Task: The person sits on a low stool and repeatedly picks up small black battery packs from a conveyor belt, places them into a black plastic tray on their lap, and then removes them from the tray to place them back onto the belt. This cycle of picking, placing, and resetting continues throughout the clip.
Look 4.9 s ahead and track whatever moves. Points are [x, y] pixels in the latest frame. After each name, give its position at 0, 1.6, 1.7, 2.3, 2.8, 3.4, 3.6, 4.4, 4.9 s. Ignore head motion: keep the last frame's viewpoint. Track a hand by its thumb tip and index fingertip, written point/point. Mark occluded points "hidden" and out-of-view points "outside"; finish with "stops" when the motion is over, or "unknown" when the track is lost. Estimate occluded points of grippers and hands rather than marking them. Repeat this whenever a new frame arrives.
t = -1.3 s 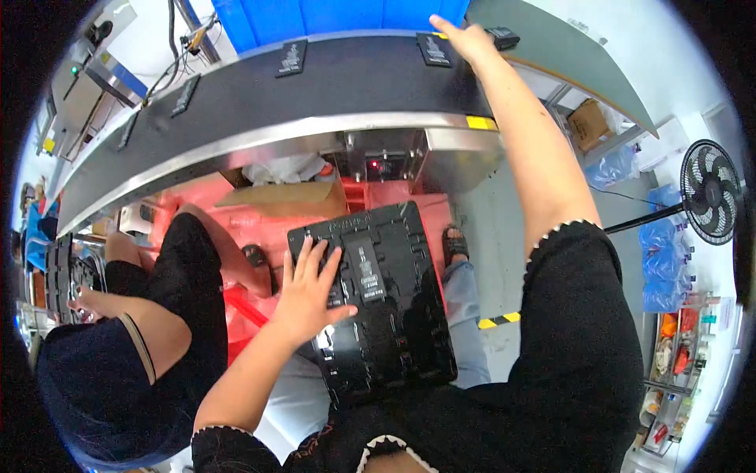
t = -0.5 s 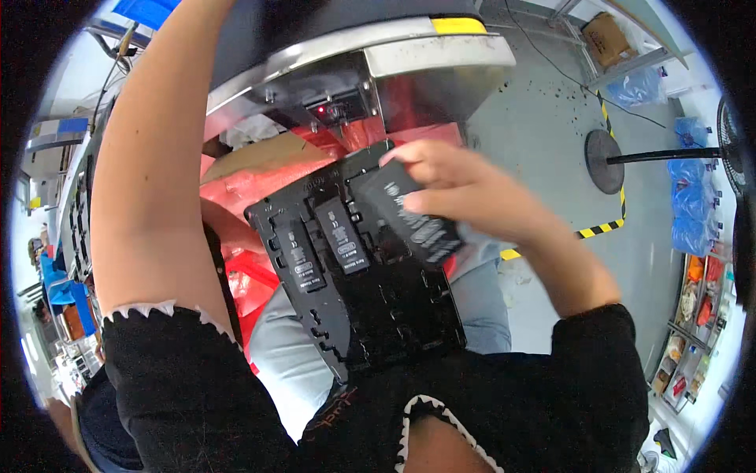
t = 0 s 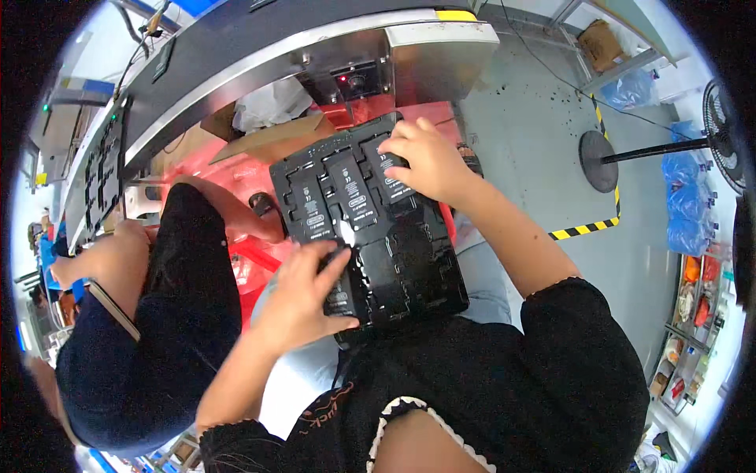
black plastic tray: [104, 168] [104, 168] [104, 168] [104, 168] [104, 168] [351, 36] [353, 29] [414, 153] [373, 212]
black battery pack: hidden [478, 71] [439, 243] [427, 255] [420, 251] [420, 251] [420, 251] hidden hidden
black battery pack: [163, 59] hidden hidden [387, 271] [382, 265] [382, 265] [382, 265] hidden hidden
right hand: [393, 173]/[385, 150] [503, 58]/[491, 73] [461, 238]/[458, 243] [430, 281]/[426, 240] [452, 163]/[438, 122] [458, 97]/[450, 63] [476, 101]/[477, 66] [395, 332]/[392, 300] [476, 129]/[479, 104]

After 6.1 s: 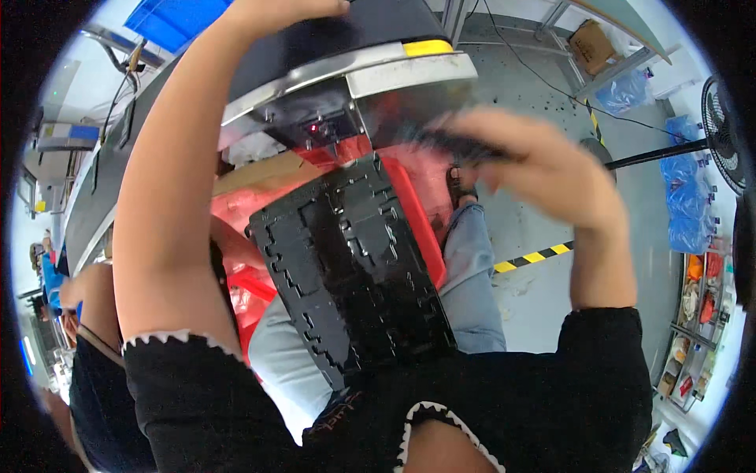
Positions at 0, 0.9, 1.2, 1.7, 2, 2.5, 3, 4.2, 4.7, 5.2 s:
black battery pack: [463, 144] [326, 237] stops
black battery pack: [68, 343] [68, 343] outside [358, 214] stops
black battery pack: [126, 124] [126, 124] [126, 124] [126, 124] [126, 124] outside [464, 16] [369, 322] [366, 313] [368, 332]
black battery pack: hidden [95, 158] [95, 158] [95, 158] [95, 158] [95, 158] outside [330, 325] [328, 318] [328, 318]
black battery pack: hidden [79, 192] [79, 192] [79, 192] [79, 192] [79, 192] hidden hidden hidden [518, 37]
left hand: [331, 9]/outside [324, 275]/[313, 224] [343, 277]/[338, 231] [350, 255]/[345, 224] [386, 266]/[383, 228] [387, 250]/[386, 213] [294, 10]/outside [363, 357]/[348, 314] [387, 353]/[386, 313] [384, 328]/[359, 281]
right hand: [488, 173]/[442, 134] outside outside [359, 197]/[398, 203] [364, 152]/[402, 152] outside [499, 17]/[475, 22] outside/[438, 24] outside [515, 16]/[512, 40]

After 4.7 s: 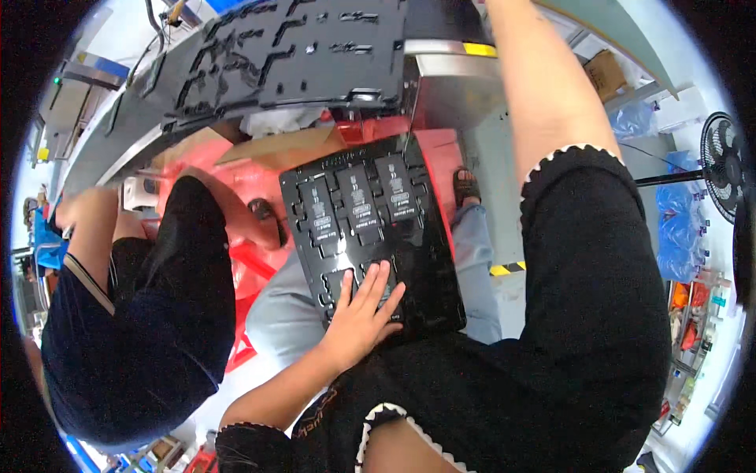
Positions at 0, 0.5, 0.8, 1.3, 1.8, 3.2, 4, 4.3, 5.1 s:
black plastic tray: [295, 57] [295, 57] [377, 54] [343, 112] [375, 239] [377, 247] stops
black battery pack: hidden [548, 61] [423, 266] [412, 260] hidden hidden hidden hidden hidden
black battery pack: hidden hidden hidden hidden [335, 3] [521, 16] [357, 199] stops
black battery pack: hidden hidden hidden hidden [213, 44] outside [319, 223] [323, 212] hidden
black battery pack: hidden hidden hidden hidden [123, 113] [123, 113] [123, 113] [123, 113] [417, 166]
left hand: [395, 333]/[401, 290] [404, 299]/[388, 249] [397, 18]/[406, 47] [228, 161]/[245, 147] [329, 265]/[323, 258] [392, 6]/outside [324, 248]/[316, 176] [329, 243]/[324, 178] [364, 225]/[369, 200]
right hand: outside [550, 44]/[543, 63] [439, 280]/[457, 283] [431, 301]/[437, 275] [487, 234]/[458, 231] [521, 16]/[514, 15] [366, 238]/[365, 206] outside [409, 171]/[428, 171]

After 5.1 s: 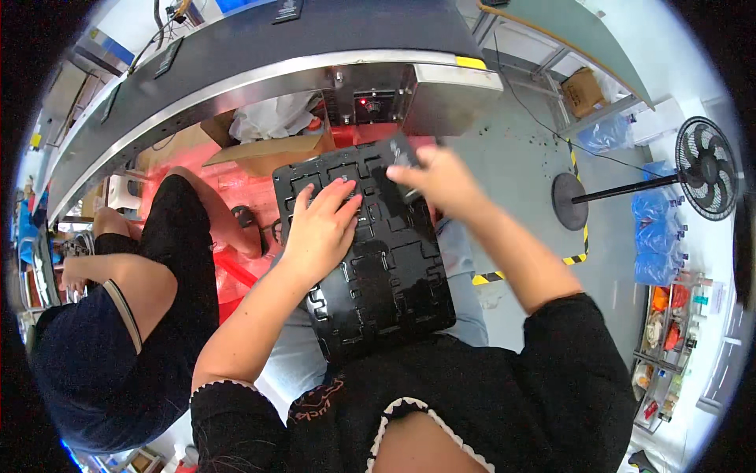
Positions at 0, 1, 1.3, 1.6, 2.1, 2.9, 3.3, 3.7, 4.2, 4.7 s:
black plastic tray: hidden [96, 149] [96, 149] [96, 149] [96, 149] [96, 149] [96, 149] [96, 149] [319, 50] [339, 255]
black battery pack: [403, 166] [382, 178] [386, 187] [386, 187] [386, 187] [386, 187] [386, 187] [386, 187] [386, 187] hidden
black battery pack: [287, 9] [406, 4] [433, 14] [434, 188] [375, 288] [374, 286] [374, 286] [374, 286] [374, 286] hidden
black battery pack: [168, 57] [168, 57] [212, 59] [257, 66] [359, 97] [343, 299] [343, 301] [338, 300] [334, 293] hidden
black battery pack: [110, 103] [110, 103] [110, 103] [110, 103] [110, 103] [110, 103] [245, 169] [422, 262] [401, 262] hidden
left hand: [351, 223]/[356, 199] [394, 222]/[394, 190] [336, 33]/outside [333, 17]/outside [350, 119]/[342, 39] [359, 337]/[339, 292] [354, 333]/[332, 289] [342, 327]/[329, 284] [302, 72]/[324, 88] [251, 277]/[263, 263]
right hand: [395, 170]/[412, 172] [379, 7]/[403, 4] [438, 11]/[440, 31] [450, 188]/[429, 198] [383, 308]/[401, 307] [386, 10]/[401, 15] [386, 2]/[399, 1] [429, 254]/[434, 264] [409, 289]/[420, 283] [467, 222]/[431, 235]

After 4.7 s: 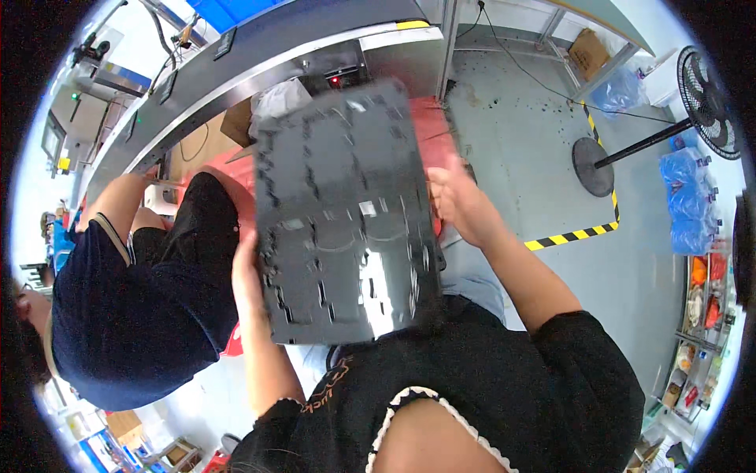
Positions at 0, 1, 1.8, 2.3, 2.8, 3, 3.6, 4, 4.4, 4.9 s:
black plastic tray: [345, 219] [362, 204] stops
black battery pack: hidden [313, 1] outside [373, 93] [345, 150] [343, 155] stops
black battery pack: [224, 45] [224, 45] [224, 45] [337, 12] [295, 142] [307, 178] [308, 174] stops
black battery pack: [168, 86] [168, 86] [168, 86] [168, 86] [168, 86] [168, 86] outside [401, 6] [381, 168] [377, 157]
black battery pack: hidden hidden [196, 57] [196, 57] [196, 57] [196, 57] [196, 57] [196, 57] [264, 25] [335, 6]
left hand: [254, 230]/[267, 222] [304, 217]/[309, 210] [294, 22]/outside [344, 13]/outside [302, 167]/[283, 89] [315, 199]/[305, 134] [327, 204]/[325, 163] [316, 153]/[318, 122] [355, 4]/outside [354, 14]/outside
right hand: [442, 163]/[412, 182] [399, 156]/[407, 169] outside [391, 96]/[392, 101] [353, 206]/[338, 173] [361, 189]/[346, 173] outside outside/[386, 6] [387, 165]/[401, 174] [384, 182]/[385, 161]

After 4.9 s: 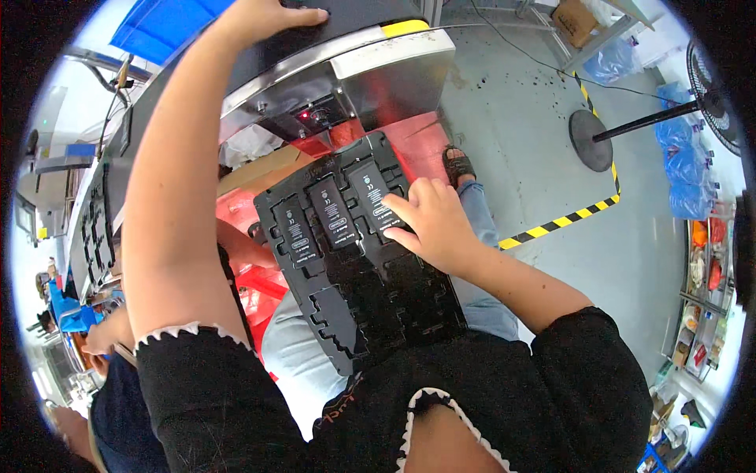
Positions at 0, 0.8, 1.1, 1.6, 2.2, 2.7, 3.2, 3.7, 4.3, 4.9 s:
black plastic tray: [94, 227] [94, 227] [94, 227] [94, 227] [94, 227] [236, 137] [205, 155] [248, 261] [262, 303] [370, 270]
black battery pack: [289, 9] [329, 310] [329, 307] [330, 304] [341, 300] [338, 313] [338, 313] [338, 313] [338, 313] hidden
black battery pack: hidden outside [321, 70] [376, 298] [374, 303] [374, 303] [374, 303] [374, 303] [374, 303] hidden
black battery pack: [125, 130] [125, 130] [178, 68] [264, 6] outside [397, 166] [410, 305] [418, 288] [405, 266] hidden
left hand: [317, 17]/outside [362, 351]/[356, 310] [365, 350]/[356, 309] [359, 339]/[353, 317] [353, 345]/[361, 325] [188, 137]/[229, 120] [144, 218]/[153, 209] [152, 316]/[154, 290] [166, 342]/[171, 323] [304, 267]/[282, 266]
right hand: [388, 232]/[386, 206] outside outside [381, 297]/[413, 296] outside [405, 148]/[442, 168] [412, 307]/[420, 284] [434, 309]/[425, 286] [403, 329]/[383, 307] outside

